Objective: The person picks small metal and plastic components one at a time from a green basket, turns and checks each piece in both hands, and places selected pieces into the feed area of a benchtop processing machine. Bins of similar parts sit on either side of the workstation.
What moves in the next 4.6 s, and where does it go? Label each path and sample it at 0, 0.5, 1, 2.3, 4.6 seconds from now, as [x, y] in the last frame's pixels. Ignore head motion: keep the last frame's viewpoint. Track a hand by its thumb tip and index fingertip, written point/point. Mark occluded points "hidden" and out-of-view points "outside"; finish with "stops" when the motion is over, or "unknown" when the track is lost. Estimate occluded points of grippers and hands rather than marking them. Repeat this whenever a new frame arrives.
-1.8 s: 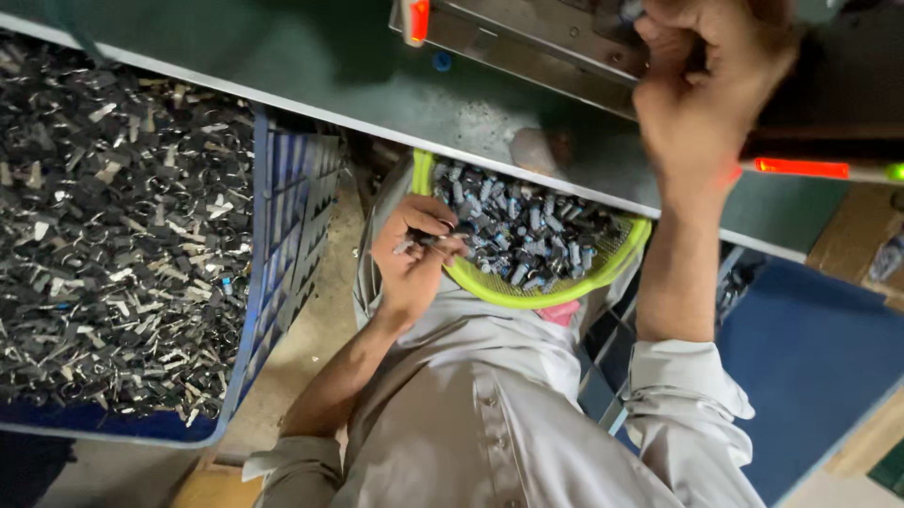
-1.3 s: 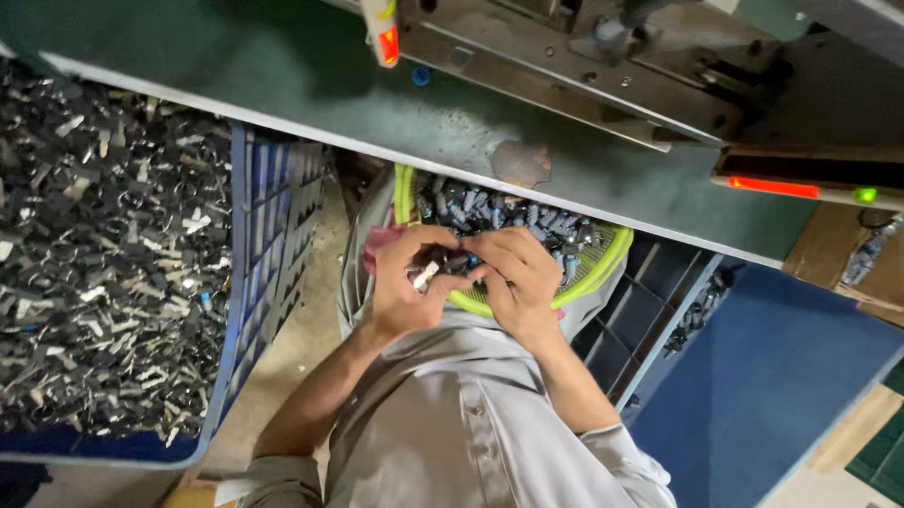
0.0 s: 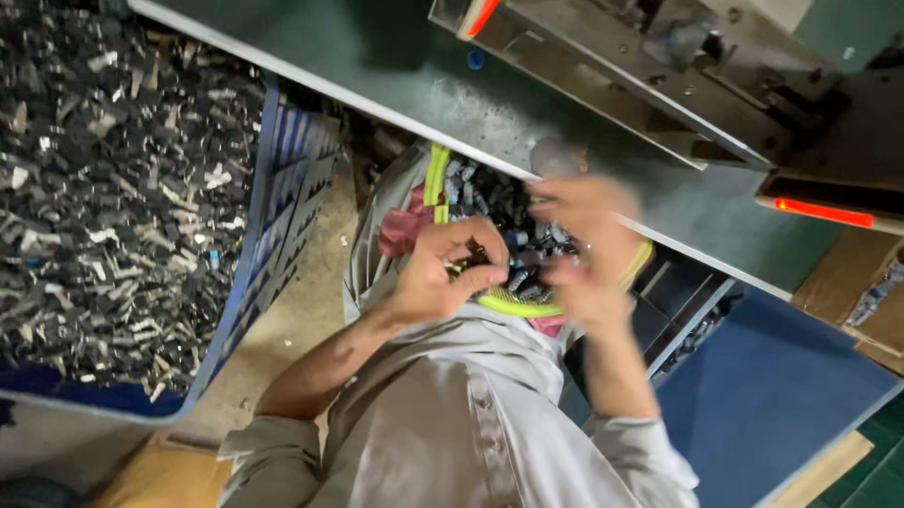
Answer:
small blue-grey cylindrical component: hidden [538, 244] [750, 88] hidden hidden
left hand: [500, 276]/[493, 268] [509, 251]/[508, 240] [504, 280]/[509, 263] [485, 269]/[492, 248] [534, 248]/[531, 234]
right hand: [539, 261]/[542, 214] [531, 239]/[567, 224] [737, 75]/[769, 95] [514, 258]/[511, 244] outside

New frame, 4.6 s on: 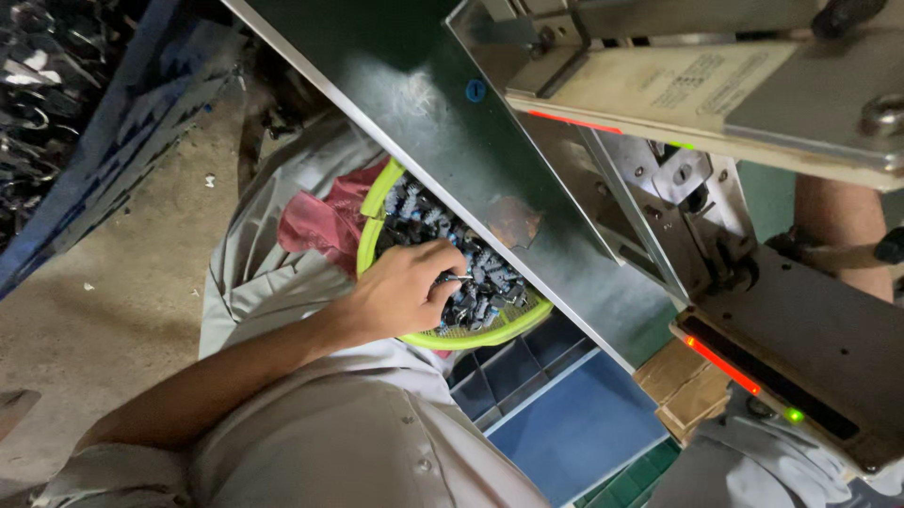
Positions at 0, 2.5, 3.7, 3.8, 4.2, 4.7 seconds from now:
small blue-grey cylindrical component: hidden [445, 292] [574, 257] [637, 206] hidden hidden
black ring clips with metal tabs: hidden hidden [299, 240] [237, 215] hidden hidden
left hand: [452, 285]/[455, 273] [459, 313]/[462, 302] [336, 246]/[326, 229] [274, 213]/[255, 196] outside [380, 224]/[387, 220]
right hand: [877, 104]/outside [695, 415]/[736, 421] [575, 257]/[605, 279] [627, 212]/[652, 240] [602, 242]/[603, 242] [413, 205]/[425, 194]

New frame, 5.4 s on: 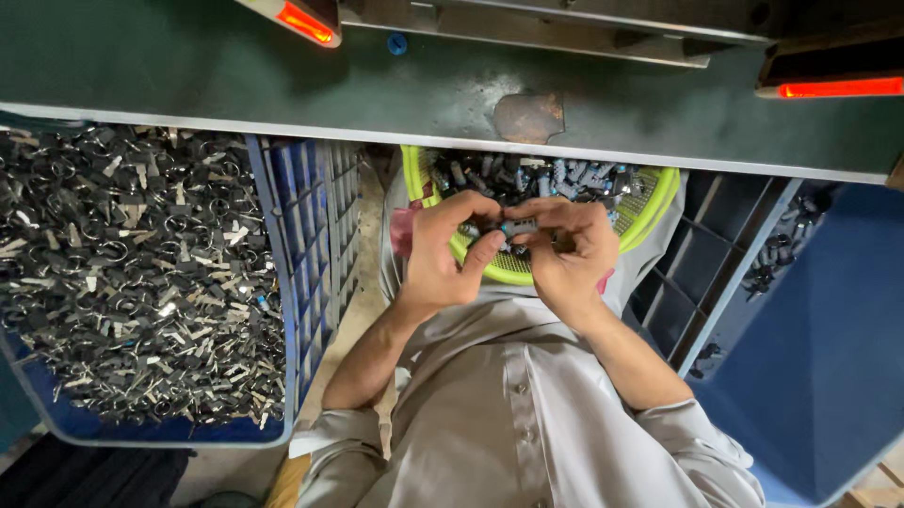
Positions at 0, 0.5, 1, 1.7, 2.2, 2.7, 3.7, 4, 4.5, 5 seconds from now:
small blue-grey cylindrical component: [520, 227] [585, 170] hidden hidden hidden hidden hidden hidden hidden hidden
small blue-grey cylindrical component: hidden hidden hidden hidden hidden hidden [521, 222] [502, 205] hidden hidden
black ring clips with metal tabs: [483, 226] [435, 221] [443, 226] [455, 233] [428, 216] [445, 219] [482, 226] [467, 227] hidden hidden
left hand: [496, 236]/[488, 221] [438, 230]/[439, 219] [418, 236]/[446, 246] [476, 236]/[476, 223] [441, 213]/[431, 199] [515, 178]/[520, 171] [499, 230]/[489, 209] [470, 238]/[446, 215] [280, 251]/[308, 217] [544, 214]/[554, 195]
right hand: [537, 228]/[557, 213] [578, 180]/[602, 177] [641, 31]/[640, 14] [502, 221]/[541, 209] [601, 52]/[597, 54] unknown

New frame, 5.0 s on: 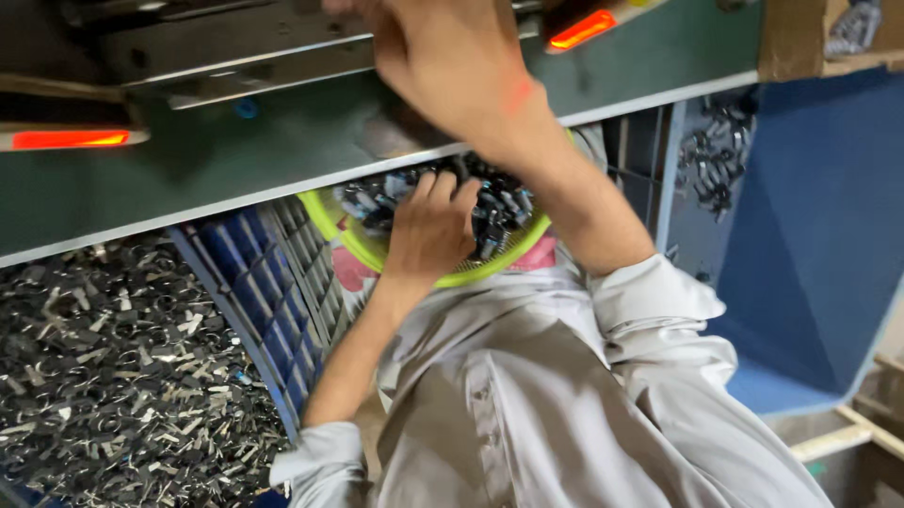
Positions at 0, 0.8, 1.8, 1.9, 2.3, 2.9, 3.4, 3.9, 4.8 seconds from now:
small blue-grey cylindrical component: hidden hidden hidden hidden hidden [362, 186] [377, 128] hidden hidden
left hand: [469, 208]/[471, 188] [421, 233]/[415, 208] [427, 206]/[427, 198] [409, 197]/[417, 205] [371, 191]/[372, 195] [374, 193]/[357, 182] [285, 252]/[250, 255] [314, 313]/[339, 318] [376, 223]/[373, 219]

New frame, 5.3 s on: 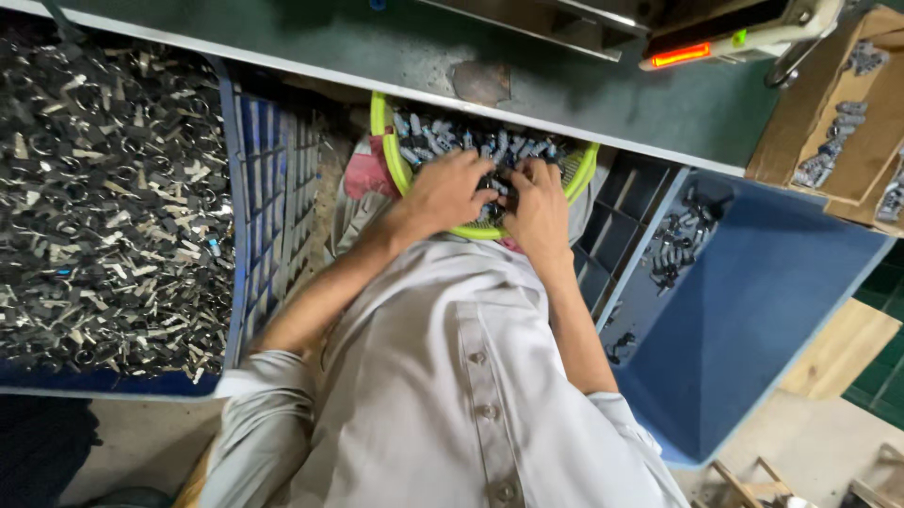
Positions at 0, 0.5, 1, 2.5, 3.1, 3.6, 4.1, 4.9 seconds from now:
small blue-grey cylindrical component: hidden [481, 179] [493, 180] [464, 159] [452, 141] [462, 129] [467, 147] [527, 16]
left hand: [494, 190]/[493, 166] [463, 178]/[483, 165] [479, 187]/[474, 183] [462, 175]/[459, 152] [445, 145]/[436, 134] [462, 122]/[459, 119] [468, 145]/[463, 144] [186, 177]/[220, 165]
right hand: [503, 201]/[506, 175] [489, 180]/[491, 165] [493, 178]/[517, 170] [479, 152]/[478, 140] [439, 141]/[437, 122] [444, 124]/[441, 99] [463, 122]/[473, 102] outside/[562, 1]

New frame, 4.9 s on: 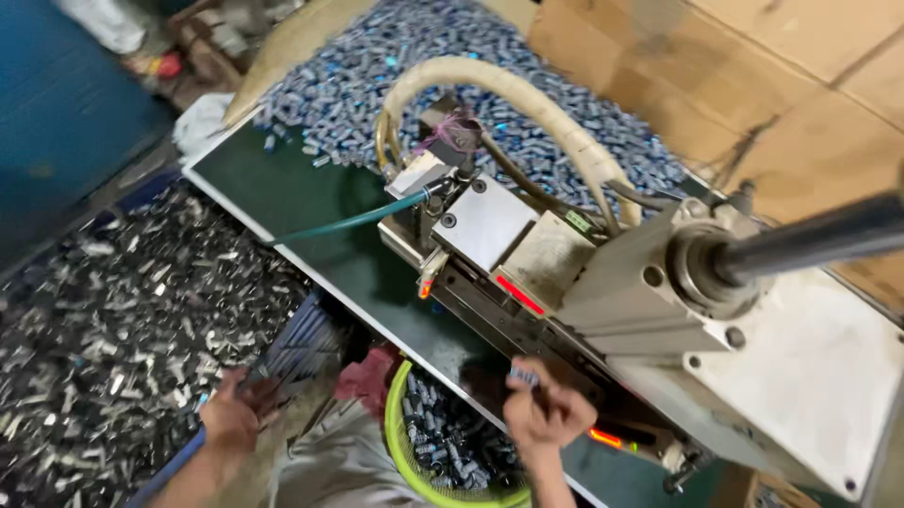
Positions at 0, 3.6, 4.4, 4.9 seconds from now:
handful of dark clipped components: hidden [460, 487] [462, 488] [490, 496]
right hand: [541, 372]/[549, 380] [453, 464]/[461, 464] [454, 463]/[462, 462] [482, 473]/[505, 469]

